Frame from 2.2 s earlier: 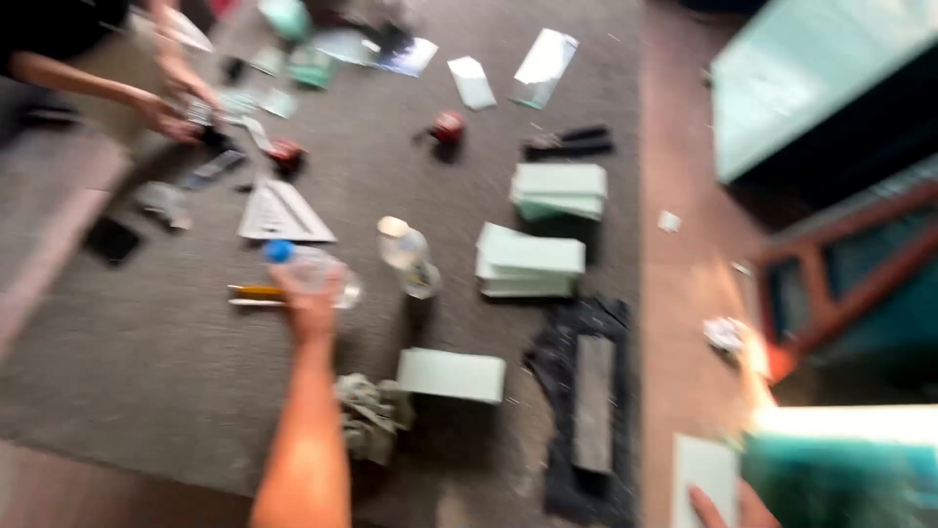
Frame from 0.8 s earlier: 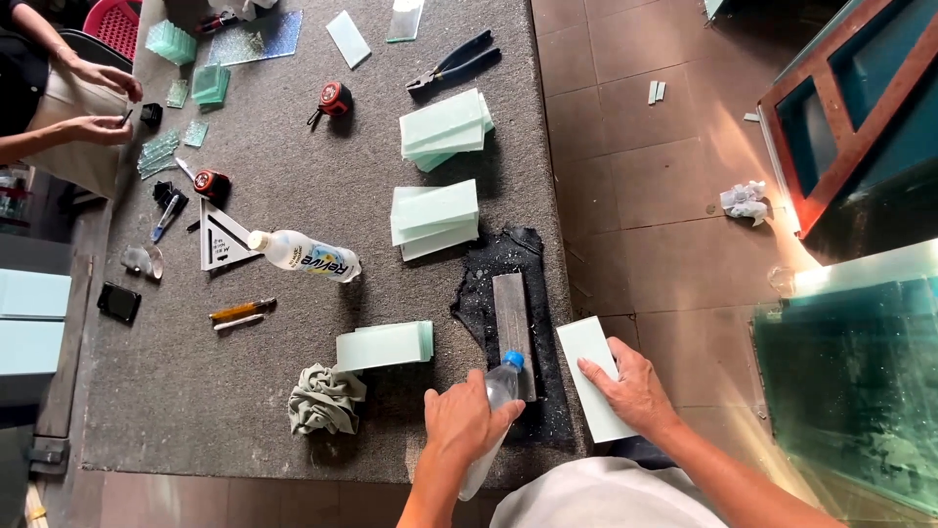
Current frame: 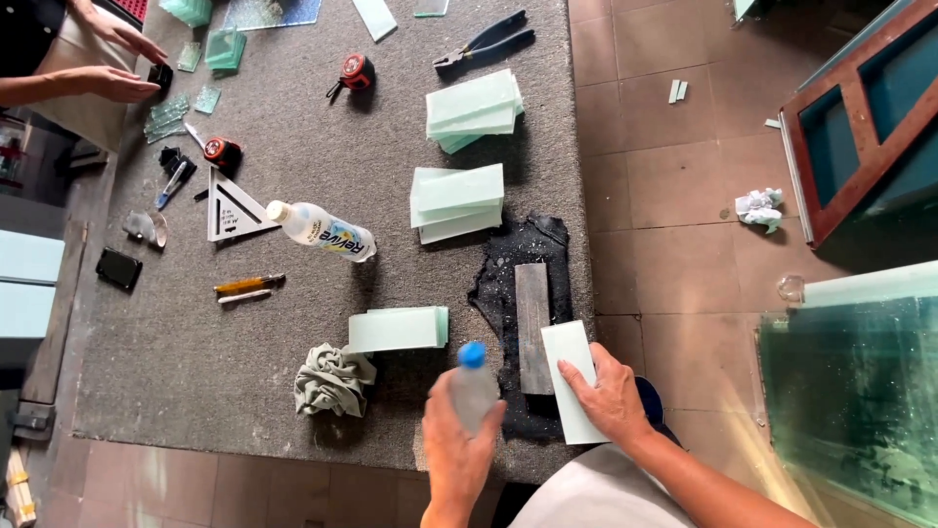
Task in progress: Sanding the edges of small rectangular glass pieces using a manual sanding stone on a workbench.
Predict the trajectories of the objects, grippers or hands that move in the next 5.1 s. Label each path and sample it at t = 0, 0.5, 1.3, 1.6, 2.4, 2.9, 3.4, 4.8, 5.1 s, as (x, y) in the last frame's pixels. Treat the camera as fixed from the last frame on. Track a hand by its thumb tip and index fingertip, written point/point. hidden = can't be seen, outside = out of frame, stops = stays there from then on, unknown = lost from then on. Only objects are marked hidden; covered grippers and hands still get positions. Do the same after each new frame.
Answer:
pale green rectangular glass piece: (575, 381) (547, 322) (573, 341) (567, 311) (565, 306) (571, 367) (570, 347) (572, 370) (553, 340)
clear water bottle with blue cap: (473, 393) (366, 388) (244, 351) (256, 343) (246, 344) stops
left hand: (502, 403)/(457, 375) (396, 385)/(342, 393) (281, 336)/(237, 355) (289, 335)/(229, 344) (371, 382)/(348, 386) (367, 381)/(333, 374) stops
right hand: (563, 364)/(582, 375) (538, 315)/(567, 321) (561, 321)/(595, 335) (549, 296)/(582, 305) (544, 292)/(575, 299) (554, 334)/(584, 345) (545, 324)/(581, 336) (556, 340)/(584, 349) (545, 323)/(571, 324)

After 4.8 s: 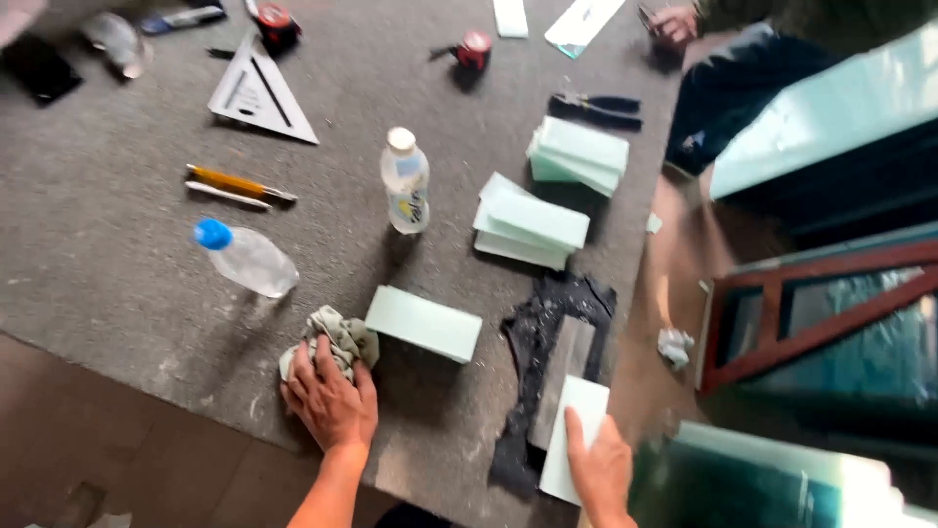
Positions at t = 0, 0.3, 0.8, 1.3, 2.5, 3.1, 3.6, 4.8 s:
pale green rectangular glass piece: (575, 439) (564, 402) (597, 453) (577, 489) (559, 415) (581, 372) (576, 424) (638, 348)
left hand: (358, 363)/(326, 340) (357, 362)/(322, 340) (512, 439)/(511, 421) (569, 477)/(579, 480) (353, 353)/(314, 333) stops
right hand: (573, 404)/(589, 423) (569, 384)/(583, 393) (607, 433)/(598, 440) (595, 502)/(600, 471) (565, 389)/(580, 409) (580, 359)/(589, 383) (578, 398)/(588, 423) (638, 321)/(630, 325)

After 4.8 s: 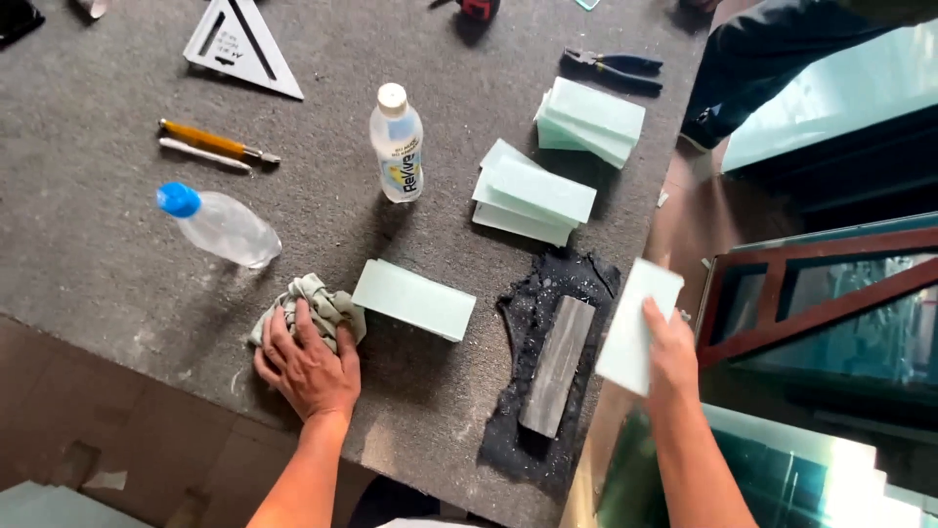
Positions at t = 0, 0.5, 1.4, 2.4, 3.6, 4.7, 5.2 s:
pale green rectangular glass piece: (639, 327) (589, 404) (584, 342) (590, 334) (583, 379) (590, 403) (571, 394)
crumpled grey-green rag: (309, 312) (312, 314) (377, 361) (377, 360) (385, 361) (384, 359) (375, 358)
left hand: (340, 326)/(298, 302) (341, 323)/(302, 302) (406, 381)/(377, 383) (404, 379)/(376, 384) (404, 379)/(377, 385) (407, 378)/(378, 380) (381, 379)/(356, 371)
right hand: (641, 299)/(632, 302) (582, 434)/(586, 371) (598, 397)/(572, 355) (604, 383)/(574, 336) (605, 385)/(571, 348) (583, 388)/(596, 384) (565, 377)/(587, 374)

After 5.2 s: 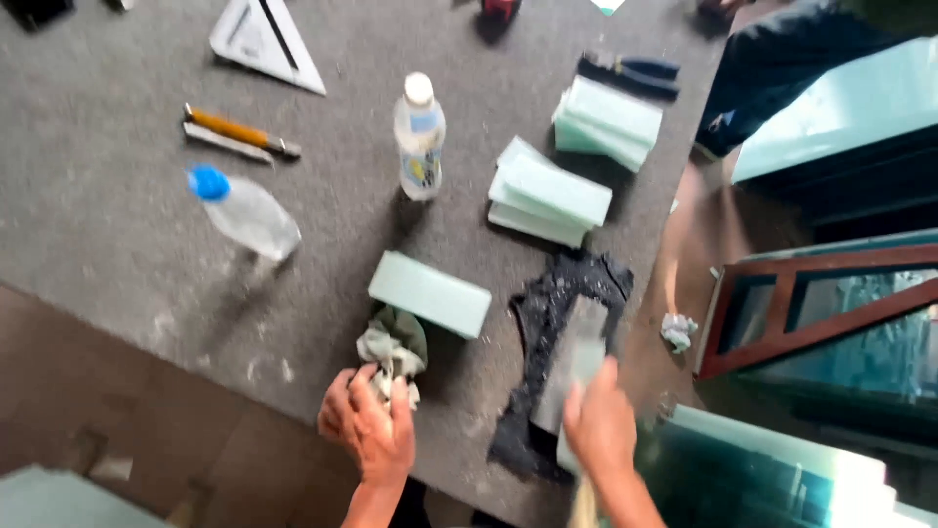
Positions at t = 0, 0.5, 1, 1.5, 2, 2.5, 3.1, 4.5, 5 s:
pale green rectangular glass piece: (583, 399) (587, 405) (606, 338) (585, 377) (584, 401) (565, 458) outside (581, 453) (566, 464)
crumpled grey-green rag: (391, 355) (380, 346) (374, 343) (372, 341) (377, 342) (376, 347) (362, 357) stops
left hand: (396, 376)/(371, 367) (342, 326)/(316, 315) (342, 323)/(318, 312) (338, 324)/(318, 314) (340, 325)/(318, 315) (340, 328)/(319, 318) (539, 433)/(538, 426) (563, 498)/(559, 433) (543, 498)/(549, 444)
right hand: (578, 382)/(599, 379) (582, 369)/(608, 364) (599, 319)/(626, 316) (585, 352)/(608, 351) (579, 367)/(607, 365) (564, 418)/(568, 421) (608, 462)/(591, 501) (634, 444)/(559, 418) (607, 436)/(556, 415)

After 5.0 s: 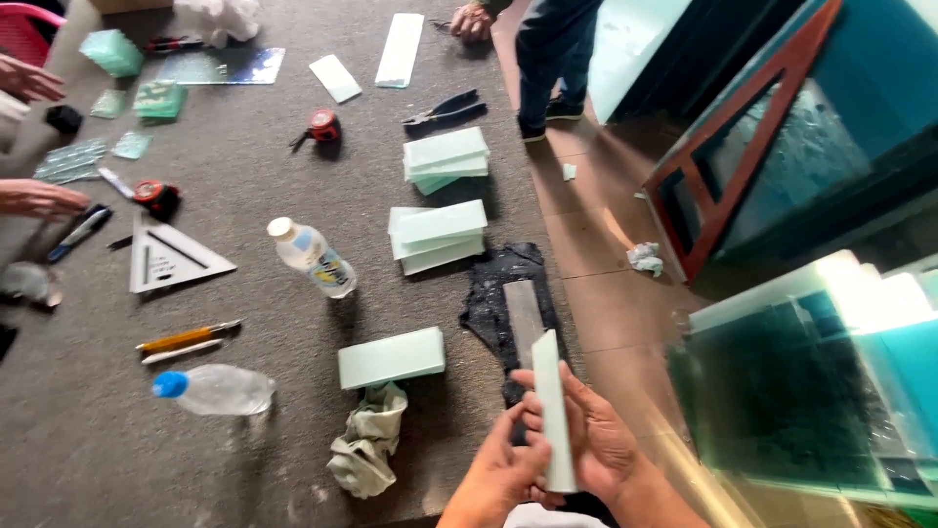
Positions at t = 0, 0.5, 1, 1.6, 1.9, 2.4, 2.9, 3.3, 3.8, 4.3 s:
pale green rectangular glass piece: (554, 412) (613, 414) (610, 406) (608, 403) (615, 415) (584, 391) (541, 323) (539, 318) (547, 307) (556, 356)
clear water bottle with blue cap: (218, 390) (218, 390) (322, 388) (512, 419) (513, 408) (519, 407) (282, 433) (231, 411) stops
left hand: (550, 448)/(543, 408) (270, 376)/(166, 406) (352, 417)/(317, 383) (522, 447)/(482, 430) (518, 438)/(483, 413) (524, 444)/(488, 422) (317, 421)/(246, 445) (270, 399)/(191, 425) (282, 444)/(234, 463) (282, 436)/(239, 456)
right hand: (564, 370)/(524, 380) (596, 395)/(599, 385) (599, 392)/(617, 396) (599, 389)/(624, 395) (602, 401)/(634, 404) (583, 388)/(600, 384) (543, 328)/(553, 311) (536, 321)/(552, 294) (538, 316)/(555, 292) (546, 347)/(564, 330)

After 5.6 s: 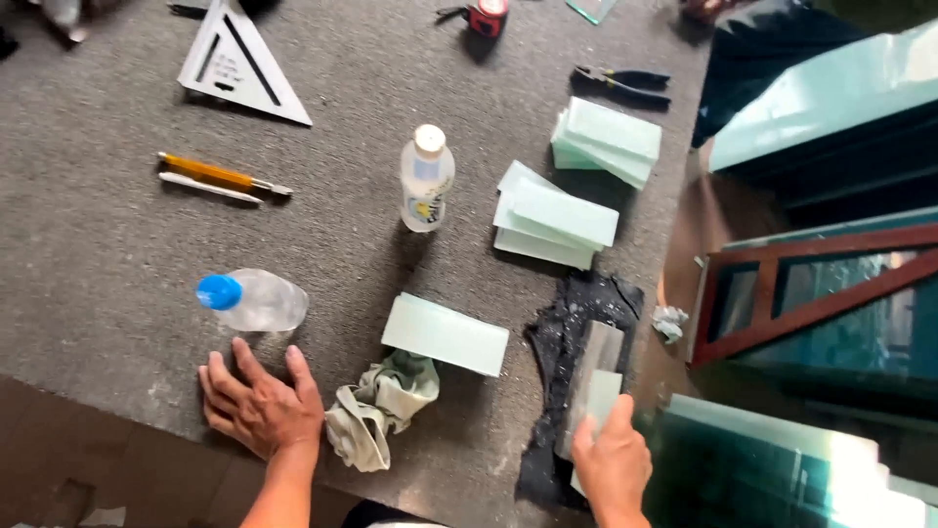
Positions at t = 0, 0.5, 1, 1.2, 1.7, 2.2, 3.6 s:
pale green rectangular glass piece: (598, 422) (604, 383) (610, 347) (598, 404) (604, 432) (604, 413) outside

